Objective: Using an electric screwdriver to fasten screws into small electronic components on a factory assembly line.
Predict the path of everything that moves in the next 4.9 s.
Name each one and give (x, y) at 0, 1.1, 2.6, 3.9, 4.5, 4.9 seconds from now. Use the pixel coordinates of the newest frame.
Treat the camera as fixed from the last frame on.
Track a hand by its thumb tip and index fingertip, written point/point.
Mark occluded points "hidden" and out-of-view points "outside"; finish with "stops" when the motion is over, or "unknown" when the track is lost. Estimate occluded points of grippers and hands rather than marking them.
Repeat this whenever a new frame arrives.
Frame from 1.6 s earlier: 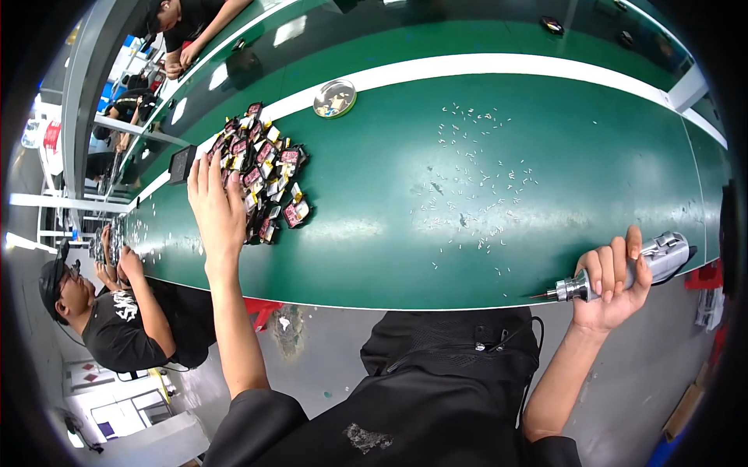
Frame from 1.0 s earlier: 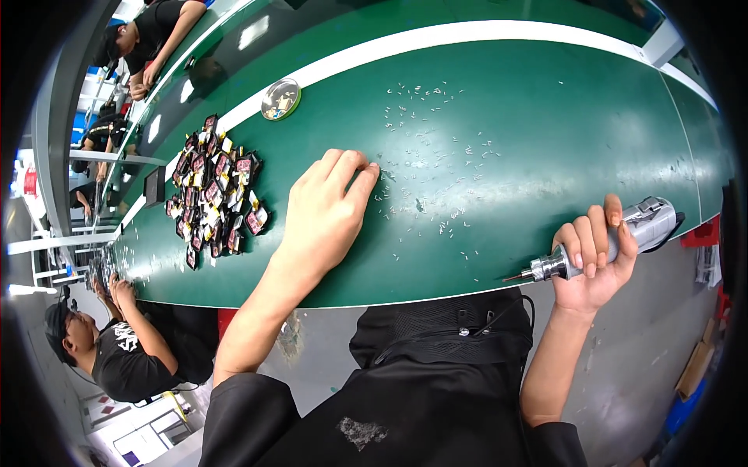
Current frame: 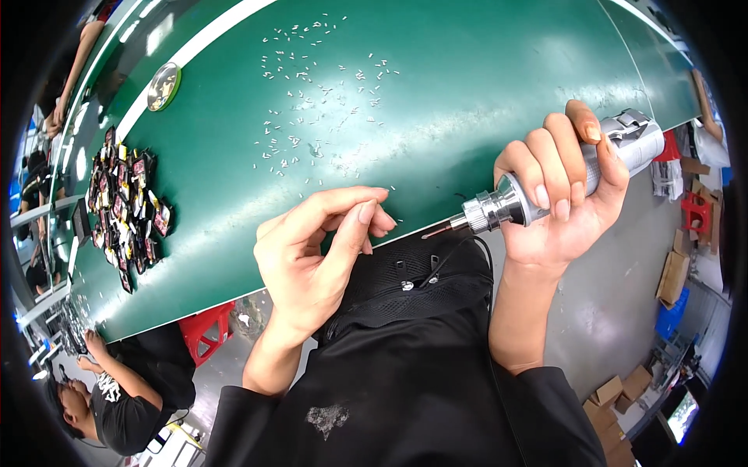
silver electric screwdriver: (561, 179) (558, 209) (562, 153) (556, 207) (637, 191) (618, 159)
small black and red electronic component: hidden hidden outside (503, 166) (498, 180) (501, 187)
tiny silver screw: (385, 190) (416, 237) hidden hidden hidden hidden
left hand: (367, 204)/(378, 190) (406, 232)/(416, 247) outside (468, 191)/(499, 159) (457, 204)/(482, 165) (459, 201)/(483, 172)
right hand: (607, 140)/(594, 139) (640, 175)/(626, 164) (555, 134)/(549, 135) (537, 196)/(526, 194) (660, 177)/(646, 163) (656, 137)/(636, 124)

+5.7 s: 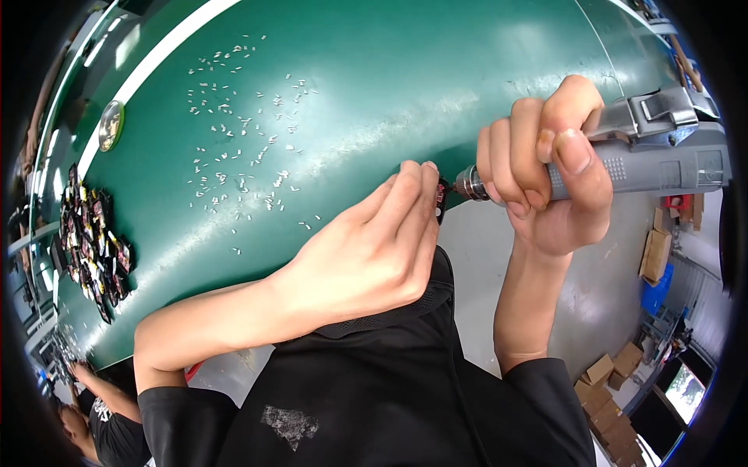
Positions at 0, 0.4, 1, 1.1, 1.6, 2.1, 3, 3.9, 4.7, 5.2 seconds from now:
silver electric screwdriver: (584, 167) (546, 156) (493, 168) (500, 168) (496, 169) (496, 177) (477, 255) (472, 267) (501, 166) (502, 153)
small black and red electronic component: (441, 196) (170, 192) hidden hidden hidden hidden hidden hidden hidden hidden
tiny silver screw: hidden hidden hidden hidden hidden (208, 212) (314, 298) (326, 287) hidden hidden
left hand: (395, 228)/(416, 193) (180, 238)/(167, 195) (121, 192)/(109, 171) (161, 168)/(155, 149) (197, 215)/(194, 200) (202, 219)/(195, 223) (302, 286)/(325, 297) (334, 271)/(334, 283) (201, 136)/(189, 173) outside
right hand: (579, 138)/(556, 151) (579, 148)/(569, 143) (516, 135)/(505, 136) (523, 136)/(512, 136) (525, 135)/(515, 136) (525, 136)/(515, 137) (601, 211)/(578, 184) (601, 247)/(575, 207) (520, 132)/(508, 133) (506, 135)/(495, 137)

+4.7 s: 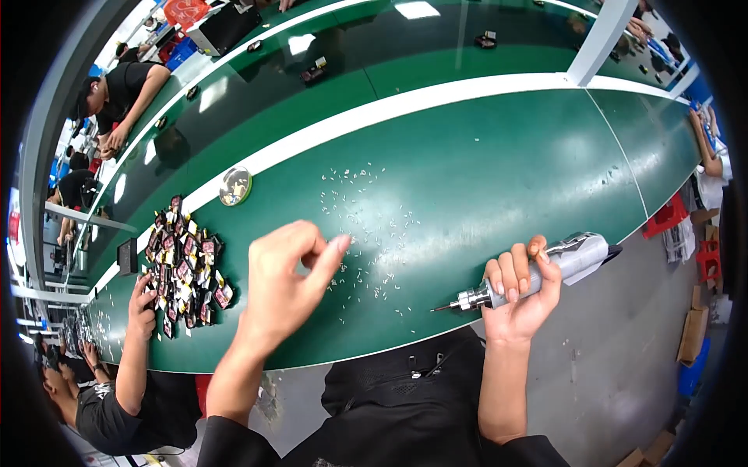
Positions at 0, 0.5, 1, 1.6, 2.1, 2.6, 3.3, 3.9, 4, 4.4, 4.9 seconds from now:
silver electric screwdriver: (532, 276) (534, 266) (540, 274) (537, 320) (522, 320) (566, 321) (558, 264) (552, 271) (546, 278) (541, 273) (522, 275)
small black and red electronic component: (313, 71) (307, 69) (369, 100) (499, 282) (498, 283) (491, 288) (481, 283) (472, 297) (464, 308) (160, 269) hidden
left hand: (337, 230)/(320, 253) (312, 83)/(292, 70) (359, 118)/(359, 96) (457, 288)/(482, 269) (458, 290)/(475, 272) (450, 310)/(471, 282) (441, 313)/(466, 288) (448, 315)/(462, 290) (449, 327)/(460, 302) (173, 280)/(163, 260) (306, 270)/(308, 254)
right hand: (546, 251)/(538, 253) (537, 254)/(530, 255) (535, 260)/(529, 262) (538, 312)/(527, 316) (509, 311)/(502, 309) (578, 310)/(567, 311) (593, 235)/(573, 236) (555, 261)/(546, 264) (556, 285)/(553, 273) (557, 255)/(554, 251) (536, 251)/(530, 251)

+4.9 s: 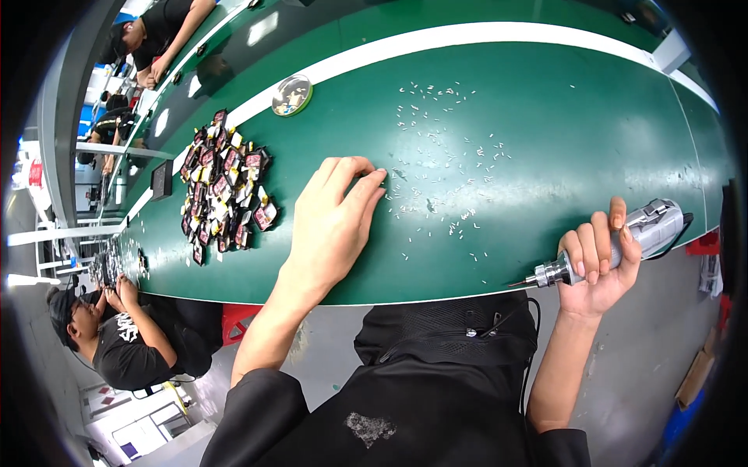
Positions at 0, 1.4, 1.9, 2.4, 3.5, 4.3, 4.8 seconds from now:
silver electric screwdriver: (608, 249) (599, 306) (610, 293) (623, 257) (626, 253) (629, 258) (610, 304)
small black and red electronic component: hidden hidden hidden outside (458, 12) (460, 13) (574, 233)
tiny silver screw: hidden (495, 306) (511, 287) hidden hidden hidden hidden
left hand: (373, 195)/(380, 175) (487, 300)/(494, 302) (483, 271)/(490, 253) (442, 32)/(439, 29) (441, 17)/(443, 9) (467, 22)/outside (532, 236)/(570, 224)
right hand: (627, 226)/(620, 224) (665, 290)/(655, 271) (664, 280)/(656, 265) (635, 237)/(630, 232) (625, 233)/(623, 230) (627, 240)/(622, 237) (605, 295)/(600, 291)

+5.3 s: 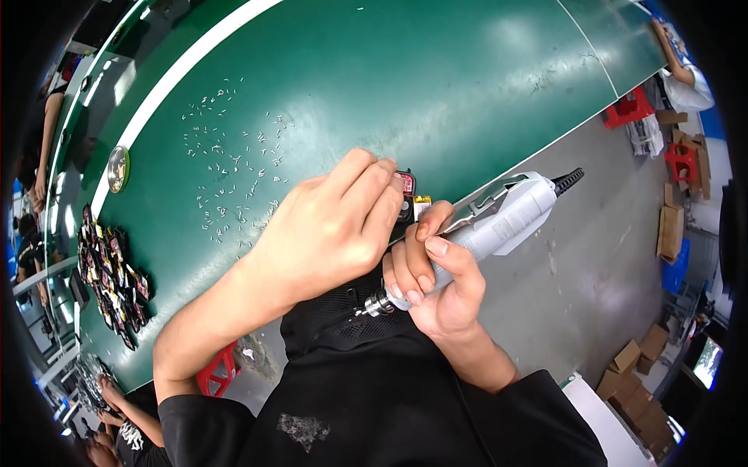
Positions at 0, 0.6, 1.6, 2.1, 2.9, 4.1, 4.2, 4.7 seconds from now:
silver electric screwdriver: (467, 243) (538, 233) (495, 163) (495, 176) (445, 166) (447, 181) (442, 208) (436, 247)
small black and red electronic component: (404, 196) (404, 207) (401, 205) (385, 236) hidden hidden hidden hidden
tiny silver screw: hidden hidden hidden hidden hidden (248, 266) (255, 271) (302, 302)
left hand: (376, 206)/(394, 182) (369, 234)/(391, 196) (372, 234)/(391, 200) (370, 256)/(379, 226) (150, 243)/(135, 229) (239, 269)/(236, 263) (255, 278)/(255, 274) (298, 288)/(310, 288)
right hand: (436, 238)/(426, 233) (570, 212)/(551, 204) (551, 113)/(508, 136) (513, 189)/(504, 177) (461, 128)/(448, 139) (478, 133)/(459, 136) (501, 146)/(478, 148) (536, 188)/(507, 177)

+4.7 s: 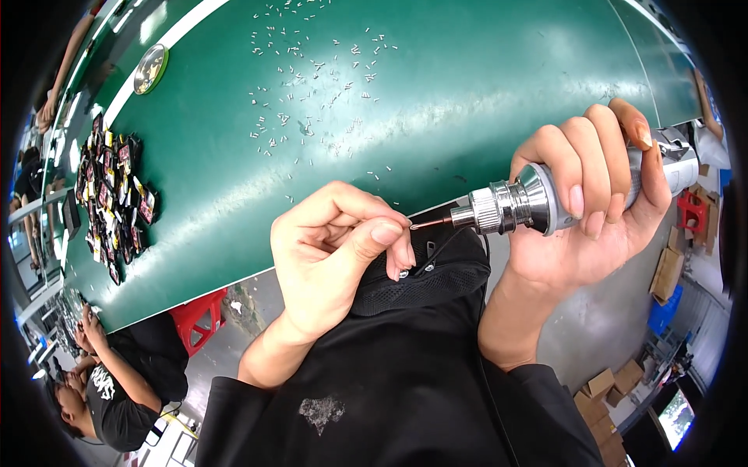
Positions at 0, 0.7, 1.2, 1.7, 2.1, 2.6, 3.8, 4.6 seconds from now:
silver electric screwdriver: (573, 190) (577, 201) (579, 143) (565, 130) (568, 136) (572, 173) (641, 184) (608, 142)
small black and red electronic component: hidden hidden hidden outside outside (534, 109) (527, 144) (505, 149)
tiny silver screw: (413, 226) (433, 223) hidden hidden hidden hidden (533, 186) (509, 149)
left hand: (387, 216)/(398, 220) (413, 219)/(411, 224) (266, 75)/(272, 66) outside outside (438, 147)/(487, 111) (454, 167)/(488, 140) (457, 169)/(484, 140)
right hand: (662, 158)/(648, 143) (657, 178)/(640, 158) (602, 111)/(593, 113) (567, 113)/(559, 114) (563, 116)/(557, 118) (577, 156)/(567, 160) (677, 163)/(667, 153) (650, 114)/(636, 106)

